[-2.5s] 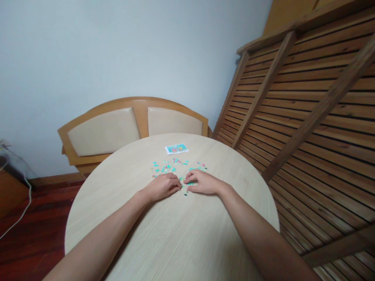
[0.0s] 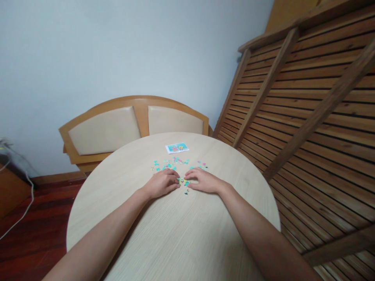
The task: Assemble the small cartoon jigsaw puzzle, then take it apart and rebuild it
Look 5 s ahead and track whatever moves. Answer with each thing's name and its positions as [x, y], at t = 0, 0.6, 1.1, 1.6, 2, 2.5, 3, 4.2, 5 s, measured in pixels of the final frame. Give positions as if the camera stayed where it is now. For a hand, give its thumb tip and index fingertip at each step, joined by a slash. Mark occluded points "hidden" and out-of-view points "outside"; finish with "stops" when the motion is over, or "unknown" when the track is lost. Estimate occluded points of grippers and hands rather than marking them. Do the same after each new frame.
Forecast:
left hand: [179, 186]/[179, 186] [178, 184]/[179, 184] [177, 183]/[180, 182] [177, 184]/[180, 183] [177, 184]/[180, 183] [177, 184]/[180, 183] [177, 184]/[180, 184] [164, 174]/[165, 172] [166, 174]/[168, 170]
right hand: [188, 187]/[183, 182] [187, 187]/[191, 185] [186, 194]/[184, 189] [186, 190]/[185, 185] [187, 190]/[185, 186] [186, 190]/[184, 185] [187, 189]/[184, 186] [199, 174]/[193, 170] [211, 169]/[204, 165]

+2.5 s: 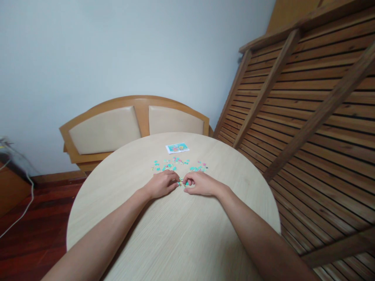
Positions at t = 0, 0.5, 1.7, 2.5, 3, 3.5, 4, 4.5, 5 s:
left hand: [178, 184]/[180, 183] [177, 184]/[180, 184] [164, 174]/[165, 172] [166, 174]/[168, 170] [165, 174]/[167, 174] [166, 175]/[167, 175] [166, 175]/[167, 175] [167, 175]/[168, 176] [177, 182]/[181, 180]
right hand: [186, 190]/[184, 186] [187, 189]/[184, 186] [199, 175]/[193, 170] [211, 170]/[204, 166] [210, 170]/[204, 165] [202, 171]/[200, 170] [204, 166]/[203, 167] [203, 171]/[202, 170] [204, 171]/[203, 171]

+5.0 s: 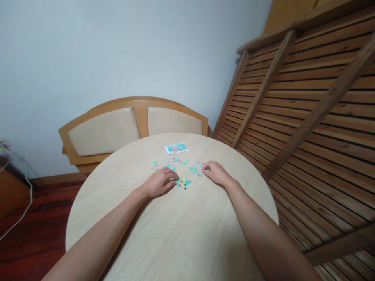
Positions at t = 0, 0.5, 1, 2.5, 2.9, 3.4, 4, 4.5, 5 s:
yellow puzzle piece: [202, 170] [201, 170] [202, 171] [180, 174] [181, 178] [182, 180] [182, 181] [184, 182] hidden
left hand: [176, 182]/[180, 180] [177, 186]/[182, 184] [177, 186]/[182, 184] [180, 175]/[180, 179] [180, 177]/[179, 181] [175, 183]/[179, 182] [176, 183]/[180, 183] [179, 185]/[183, 185] [179, 186]/[184, 185]
right hand: [202, 170]/[202, 171] [203, 171]/[200, 171] [202, 173]/[201, 172] [180, 177]/[182, 175] [181, 182]/[179, 177] [183, 183]/[181, 180] [184, 181]/[182, 181] [188, 180]/[185, 179] [185, 192]/[182, 181]

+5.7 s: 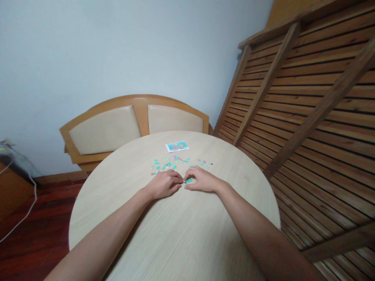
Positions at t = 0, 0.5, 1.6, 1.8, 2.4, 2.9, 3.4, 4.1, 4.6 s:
left hand: [180, 185]/[184, 184] [179, 185]/[184, 185] [181, 186]/[184, 185] [181, 186]/[184, 185] [179, 184]/[185, 185] [179, 187]/[184, 187] [181, 189]/[185, 186] [170, 174]/[173, 171] [162, 171]/[162, 165]
right hand: [186, 188]/[185, 182] [186, 188]/[187, 184] [186, 189]/[186, 186] [186, 189]/[185, 186] [186, 188]/[185, 185] [186, 188]/[185, 185] [207, 167]/[202, 166] [206, 169]/[203, 168] [196, 173]/[193, 168]

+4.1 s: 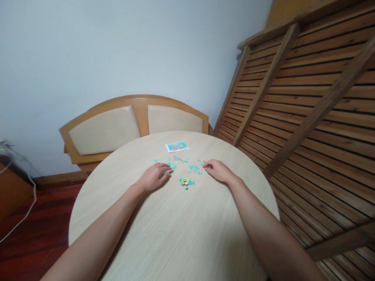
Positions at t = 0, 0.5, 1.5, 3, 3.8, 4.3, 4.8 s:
turquoise patterned puzzle piece: [154, 174] [154, 174] [154, 174] [154, 174] [153, 173] [153, 173] [171, 181]
left hand: [170, 174]/[173, 171] [162, 171]/[162, 165] [176, 178]/[179, 178] [151, 168]/[155, 163] [150, 175]/[152, 176] [151, 176]/[152, 176] [171, 183]/[175, 182]
right hand: [206, 169]/[203, 168] [196, 173]/[193, 168] [196, 174]/[193, 170] [174, 180]/[173, 172] [172, 184]/[173, 172] [173, 181]/[173, 172] [186, 170]/[184, 170]

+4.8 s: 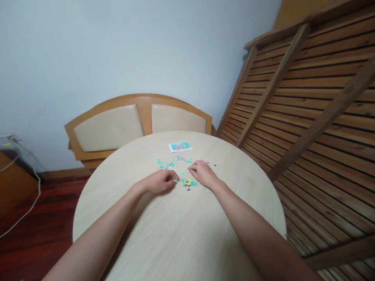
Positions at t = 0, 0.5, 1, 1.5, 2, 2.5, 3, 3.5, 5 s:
right hand: [190, 171]/[187, 170] [192, 166]/[189, 166] [189, 172]/[186, 171] [188, 189]/[185, 180] stops

